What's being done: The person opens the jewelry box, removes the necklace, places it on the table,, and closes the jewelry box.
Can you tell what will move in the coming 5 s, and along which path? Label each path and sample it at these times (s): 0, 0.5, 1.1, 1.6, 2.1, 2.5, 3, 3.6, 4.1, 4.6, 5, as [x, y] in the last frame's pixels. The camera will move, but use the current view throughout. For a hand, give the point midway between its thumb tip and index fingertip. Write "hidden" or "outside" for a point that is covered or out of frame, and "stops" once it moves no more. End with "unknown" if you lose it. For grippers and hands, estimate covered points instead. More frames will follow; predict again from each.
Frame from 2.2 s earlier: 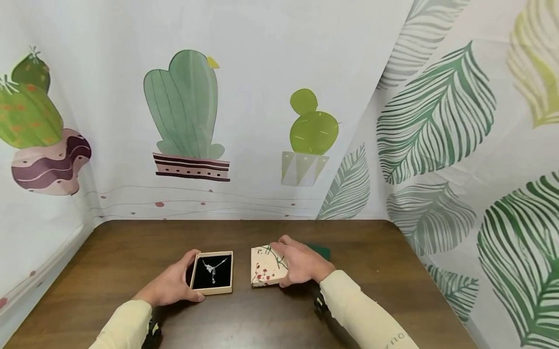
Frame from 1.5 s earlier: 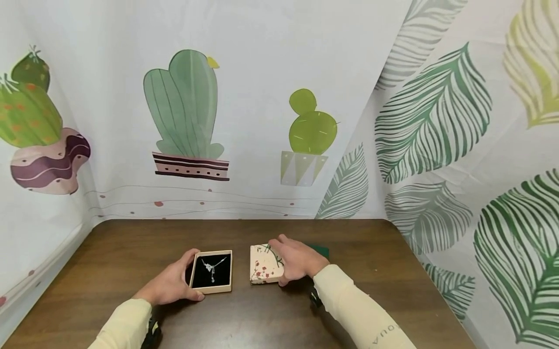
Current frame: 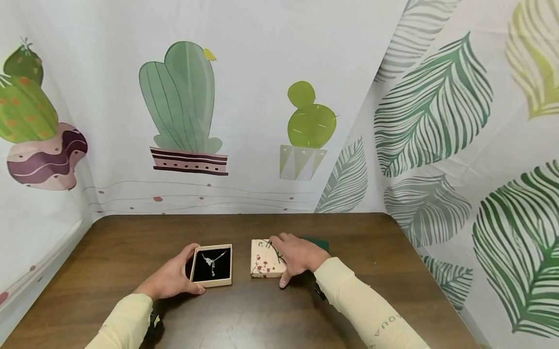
right hand: [276, 265] [273, 256] [267, 247] [256, 248] [234, 256] [221, 262] [210, 270] [209, 271] [212, 270] [212, 274] [210, 259]

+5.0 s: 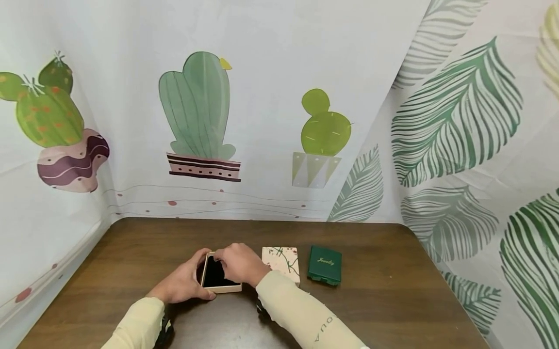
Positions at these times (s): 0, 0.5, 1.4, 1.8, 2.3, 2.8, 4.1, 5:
right hand: [221, 264] [218, 257] [218, 252] [218, 251] [216, 251] [214, 255] [236, 250] [235, 255]

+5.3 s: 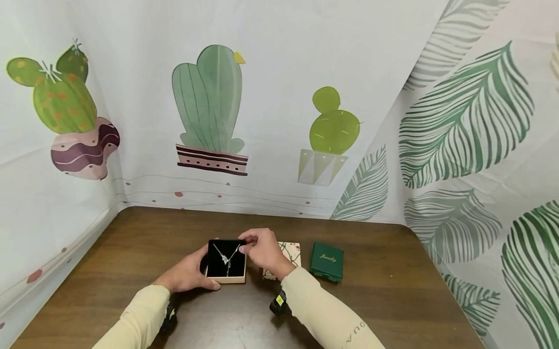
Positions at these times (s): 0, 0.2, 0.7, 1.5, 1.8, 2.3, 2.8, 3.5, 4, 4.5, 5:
silver pendant necklace: [226, 260] [226, 258] [226, 253] [226, 246] [226, 245] [227, 247] [227, 246] [227, 245] [223, 237] stops
black velvet insert pad: [226, 259] [226, 257] [226, 253] [227, 245] [227, 245] [228, 247] [227, 246] [227, 247] [222, 250] [223, 252] [226, 253]
left hand: [221, 264] [221, 266] [222, 266] [205, 259] [204, 248] [212, 244] [220, 244] [221, 244] stops
right hand: [240, 246] [240, 245] [240, 239] [242, 232] [242, 231] [242, 233] [244, 233] [238, 230] [231, 248] stops

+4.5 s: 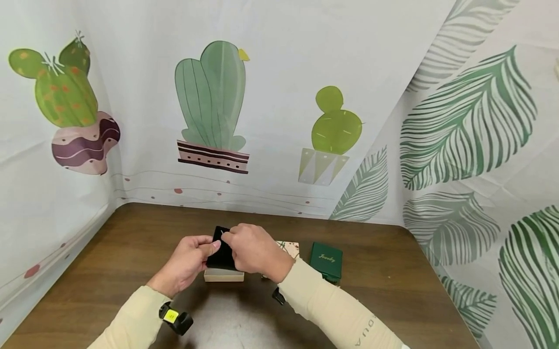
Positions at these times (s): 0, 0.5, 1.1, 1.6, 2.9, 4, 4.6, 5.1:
silver pendant necklace: [224, 235] [224, 232] [231, 237] [231, 230] [230, 227] stops
right hand: [234, 247] [232, 243] [229, 234] [228, 227] [229, 225] [228, 222] stops

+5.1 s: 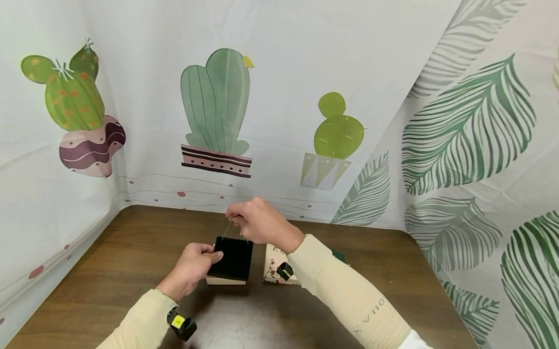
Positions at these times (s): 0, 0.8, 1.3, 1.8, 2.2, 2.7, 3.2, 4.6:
silver pendant necklace: [232, 226] [236, 222] [238, 219] [241, 219] [245, 217] [249, 217] [261, 218] [263, 213]
black velvet insert pad: [231, 259] [231, 260] [232, 261] [232, 262] [233, 266] [233, 267] [233, 265] [229, 271]
left hand: [222, 253] [222, 256] [223, 257] [223, 258] [224, 265] [224, 265] [220, 265] [219, 269]
right hand: [233, 220] [235, 213] [238, 206] [240, 203] [247, 198] [255, 192] [261, 190] [268, 182]

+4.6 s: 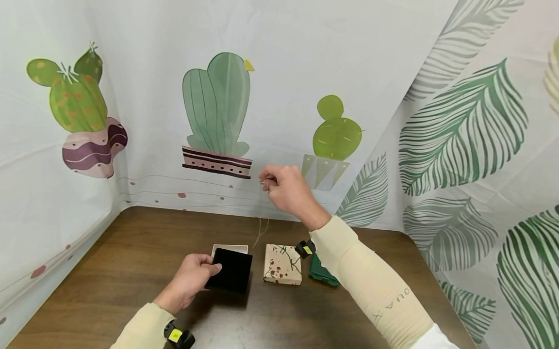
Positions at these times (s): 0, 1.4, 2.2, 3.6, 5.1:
silver pendant necklace: [263, 213] [263, 232] [262, 240] [260, 210] [257, 255]
black velvet insert pad: [230, 270] [217, 266] [216, 266] [215, 262] [213, 268]
left hand: [220, 269] [208, 266] [208, 265] [205, 262] [204, 268]
right hand: [268, 182] [265, 198] [264, 204] [264, 179] [252, 288]

